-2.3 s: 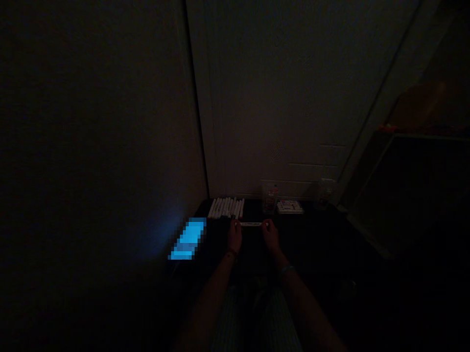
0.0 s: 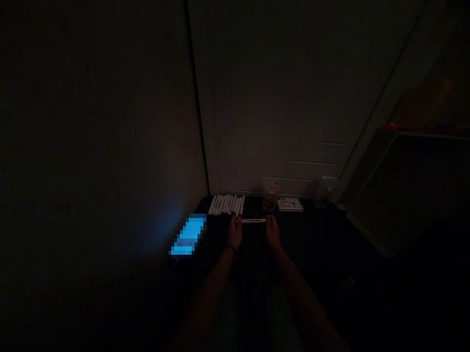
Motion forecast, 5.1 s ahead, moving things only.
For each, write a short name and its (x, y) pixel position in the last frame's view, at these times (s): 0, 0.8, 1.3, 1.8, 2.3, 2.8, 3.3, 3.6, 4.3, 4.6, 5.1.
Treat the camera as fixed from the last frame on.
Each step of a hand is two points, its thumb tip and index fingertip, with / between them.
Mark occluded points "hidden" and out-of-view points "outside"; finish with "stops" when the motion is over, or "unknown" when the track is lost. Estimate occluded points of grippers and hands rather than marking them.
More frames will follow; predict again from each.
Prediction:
white marker pen: (253, 221) (255, 220) (255, 220) (254, 219) (274, 190) (275, 183) (273, 190) stops
white marker pen: (242, 205) (242, 205) (242, 205) (242, 205) (242, 205) (242, 205) (242, 205) (242, 205) (242, 205) (248, 209) (251, 214)
right hand: (269, 219)/(265, 218) (272, 218)/(269, 218) (272, 218)/(269, 218) (271, 218)/(268, 218) (292, 195)/(289, 194) (281, 171)/(282, 169) (273, 183)/(273, 181) (269, 188)/(268, 181) (243, 221)/(242, 214) (247, 219)/(247, 216) (264, 223)/(261, 219)

